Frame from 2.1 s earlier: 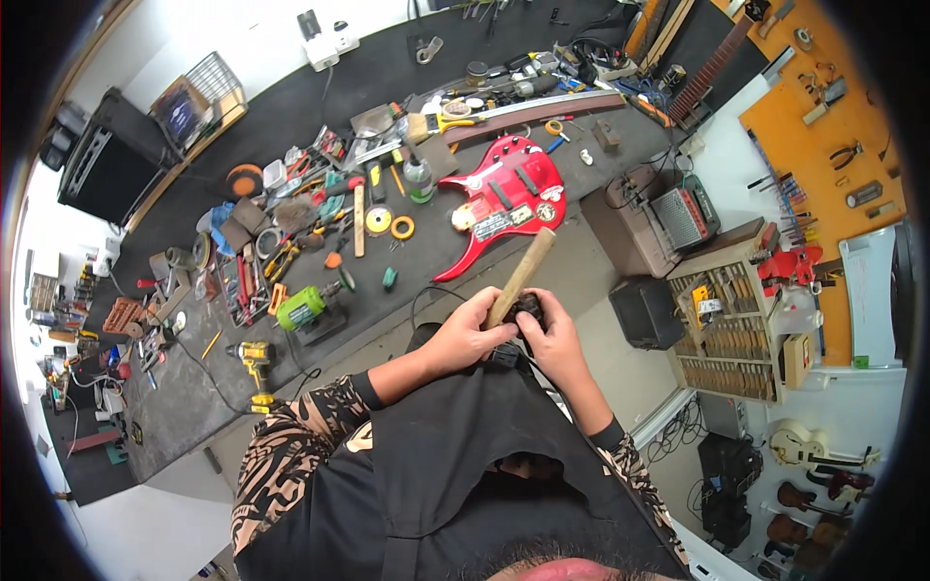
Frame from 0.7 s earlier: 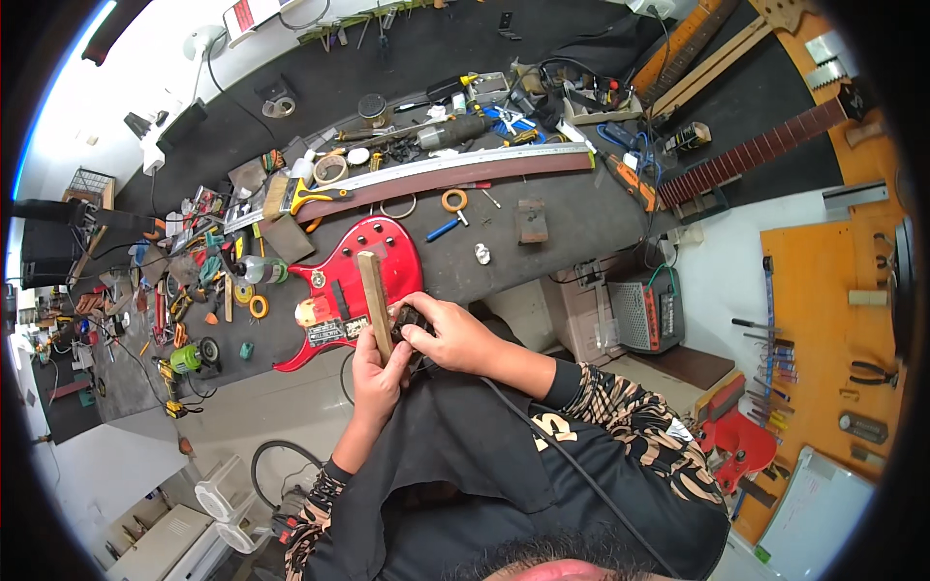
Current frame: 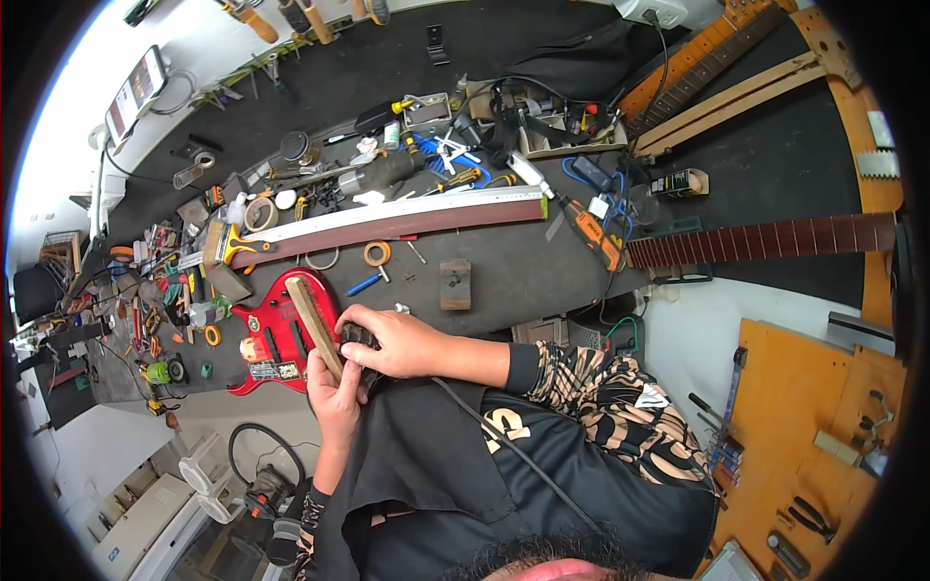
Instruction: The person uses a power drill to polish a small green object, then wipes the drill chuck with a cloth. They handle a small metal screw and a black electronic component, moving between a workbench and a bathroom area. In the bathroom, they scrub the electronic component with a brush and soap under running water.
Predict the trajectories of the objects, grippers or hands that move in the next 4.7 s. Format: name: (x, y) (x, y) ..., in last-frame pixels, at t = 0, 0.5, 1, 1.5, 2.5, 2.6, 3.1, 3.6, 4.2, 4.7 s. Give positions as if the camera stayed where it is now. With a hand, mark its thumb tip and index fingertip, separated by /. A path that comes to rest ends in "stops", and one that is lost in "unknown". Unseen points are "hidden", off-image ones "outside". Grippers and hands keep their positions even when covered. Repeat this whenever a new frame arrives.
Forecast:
worn wooden-handled brush: (315, 327) (319, 302) (316, 305) (326, 312) (332, 323) (331, 324) (336, 322) (333, 326) (324, 339) (322, 350)
black guitar bridge component: (356, 341) (361, 315) (360, 316) (370, 337) (375, 344) (371, 344) (377, 340) (377, 343) (385, 347) (383, 352)
left hand: (352, 358)/(341, 351) (357, 333)/(346, 328) (356, 333)/(345, 327) (371, 346)/(350, 319) (377, 353)/(363, 332) (376, 352)/(363, 333) (384, 352)/(367, 330) (385, 355)/(369, 334) (379, 359)/(365, 340) (380, 368)/(363, 348)
right hand: (349, 350)/(345, 327) (353, 322)/(350, 304) (352, 321)/(350, 307) (369, 314)/(354, 297) (374, 327)/(343, 306) (373, 328)/(343, 306) (376, 325)/(347, 305) (378, 327)/(353, 311) (391, 281)/(363, 237) (454, 225)/(419, 185)

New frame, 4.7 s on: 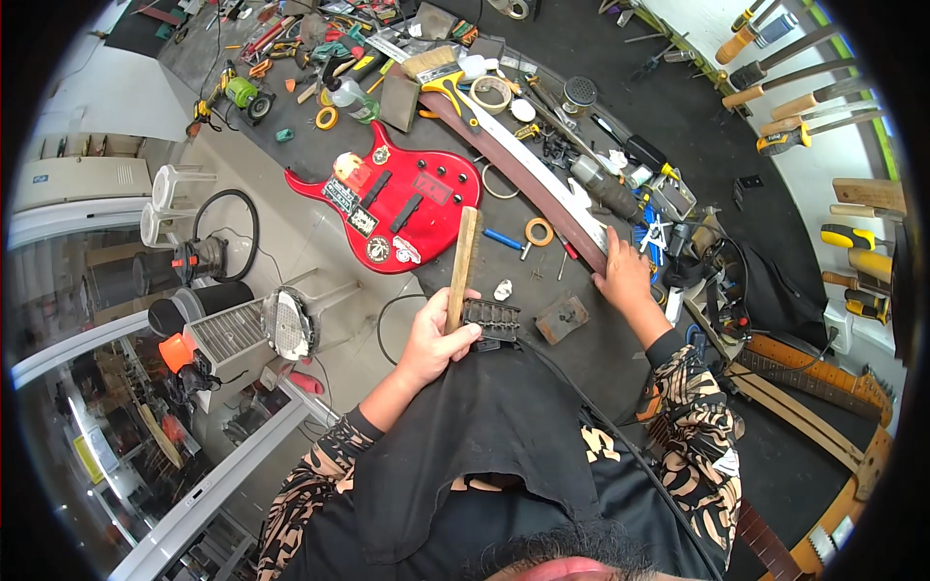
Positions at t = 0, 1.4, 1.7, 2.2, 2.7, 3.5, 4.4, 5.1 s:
worn wooden-handled brush: (461, 269) (210, 223) (176, 194) (195, 82) (179, 57) hidden hidden hidden
wooden scrub brush with dark bristles: hidden (328, 79) (328, 79) (356, 100) (187, 57) (122, 107) (104, 158) (101, 164)
black guitar bridge component: (491, 320) (272, 240) hidden hidden hidden hidden (111, 135) (111, 136)
left hand: (477, 329)/(475, 296) (242, 256)/(240, 234) (188, 218)/(197, 207) (200, 91)/(206, 87) (170, 84)/(182, 80) (120, 113)/(124, 110) (103, 162)/(102, 165) (98, 167)/(101, 164)
right hand: (600, 278)/(616, 228) (268, 211)/(271, 224) (307, 98)/(313, 88) (364, 88)/(364, 84) (183, 55)/(191, 55) (132, 89)/(128, 88) (109, 136)/(110, 137) (109, 134)/(110, 139)

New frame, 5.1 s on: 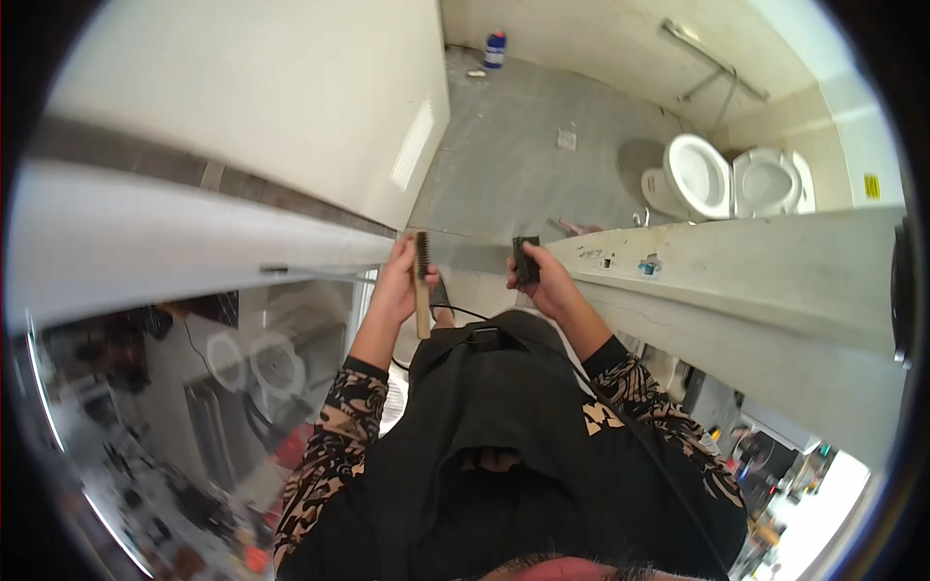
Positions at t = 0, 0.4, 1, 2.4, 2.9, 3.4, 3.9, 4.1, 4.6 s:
wooden scrub brush with dark bristles: (421, 283) (499, 140) (595, 85) (649, 129) (647, 130) (612, 135) (620, 158) stops
black guitar bridge component: (526, 260) (575, 180) (603, 184) (619, 165) (622, 161) (629, 168) stops
chrome faucet lever: (641, 218) (641, 218) (641, 218) (653, 176) (657, 169) (658, 157) stops
left hand: (406, 236)/(420, 231) (513, 114)/(520, 127) (603, 98)/(605, 100) (648, 146)/(643, 145) (648, 146)/(644, 146) (618, 135)/(622, 143) (612, 156)/(626, 156) stops
right hand: (532, 241)/(515, 241) (600, 163)/(578, 160) (624, 178)/(604, 174) (636, 177)/(633, 161) (641, 167)/(638, 155) (642, 178)/(644, 164) (637, 176)/(637, 165) stops

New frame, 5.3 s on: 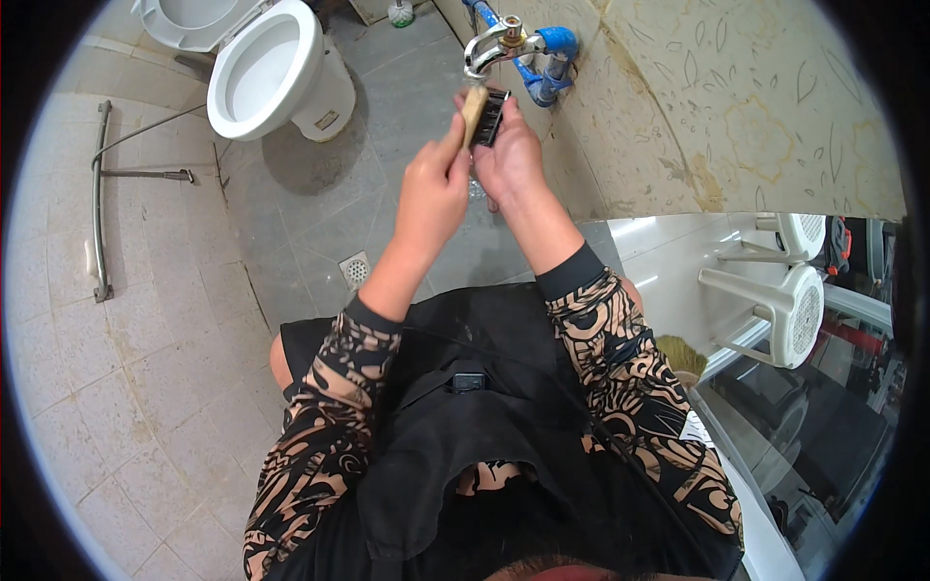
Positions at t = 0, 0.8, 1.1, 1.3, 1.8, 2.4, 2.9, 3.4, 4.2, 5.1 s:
wooden scrub brush with dark bristles: (468, 128) (465, 96) (485, 102) (448, 84) (409, 44) (374, 73) (421, 130) (464, 73) (458, 128) (416, 93)
black guitar bridge component: (490, 118) (485, 134) (488, 140) (490, 144) (460, 120) (421, 132) (455, 117) (502, 143) (483, 156) (467, 139)
left hand: (460, 151)/(457, 116) (472, 106)/(475, 95) (489, 71)/(502, 77) (472, 74)/(468, 77) (468, 28)/(460, 33) (407, 65)/(422, 47) (424, 126)/(437, 123) (475, 86)/(476, 97) (444, 121)/(454, 163) (424, 93)/(431, 112)
right hand: (512, 103)/(479, 91) (503, 107)/(480, 109) (494, 111)/(489, 105) (485, 113)/(477, 110) (469, 94)/(450, 106) (420, 86)/(426, 92) (461, 83)/(442, 80) (509, 109)/(501, 107) (485, 141)/(480, 130) (466, 120)/(458, 124)

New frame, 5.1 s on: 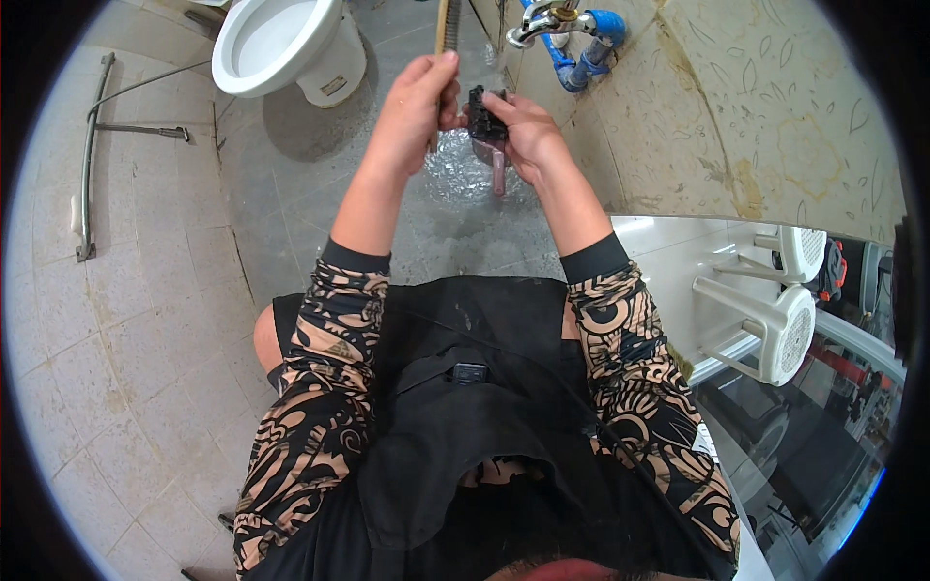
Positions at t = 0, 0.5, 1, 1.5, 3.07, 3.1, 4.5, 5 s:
wooden scrub brush with dark bristles: (443, 58) (445, 124) (456, 140) (442, 137) (474, 120) (480, 123) (454, 114) (463, 122)
black guitar bridge component: (487, 115) (490, 128) (496, 141) (480, 144) (467, 175) stops
white soap bar: hidden hidden hidden (501, 92) (483, 116) (485, 109) (485, 106) (477, 102)
left hand: (452, 59)/(456, 80) (473, 121)/(460, 120) (485, 135)/(477, 130) (473, 143)/(458, 141) (465, 146)/(465, 127) (464, 146)/(464, 127) (447, 138)/(448, 120) (447, 143)/(449, 124)
right hand: (488, 95)/(478, 99) (506, 94)/(516, 80) (560, 40)/(555, 24) (499, 92)/(502, 75) (545, 93)/(478, 96) (548, 93)/(479, 95) (551, 82)/(467, 83) (542, 80)/(461, 84)

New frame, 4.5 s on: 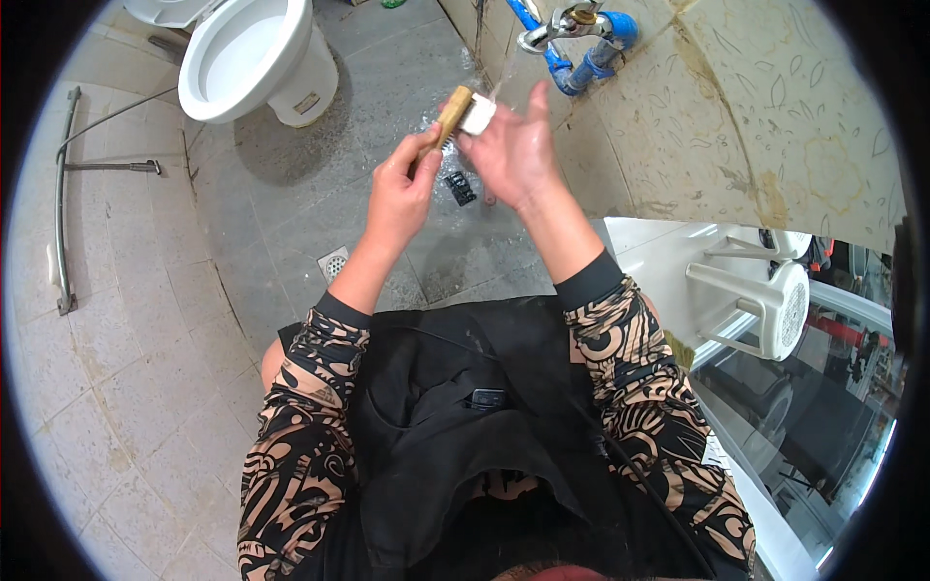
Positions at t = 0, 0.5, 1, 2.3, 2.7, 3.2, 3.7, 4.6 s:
wooden scrub brush with dark bristles: (445, 126) (456, 134) (455, 119) outside (434, 123) (430, 124) (442, 134) (415, 127)
white soap bar: (477, 115) (469, 112) (444, 110) (468, 103) (457, 115) (449, 113) (465, 111) (436, 139)
chrome faucet lever: (574, 13) (574, 13) (574, 13) outside (564, 2) stops
left hand: (439, 152)/(438, 133) (441, 158)/(441, 137) (442, 153)/(443, 132) (508, 2)/outside (427, 154)/(426, 126) (418, 156)/(418, 134) (430, 155)/(431, 135) (416, 151)/(419, 135)
right hand: (546, 86)/(455, 91) (536, 84)/(449, 93) (537, 81)/(445, 94) (481, 77)/(459, 84) (484, 93)/(440, 89) (464, 97)/(439, 85) (478, 95)/(451, 86) (452, 113)/(426, 112)

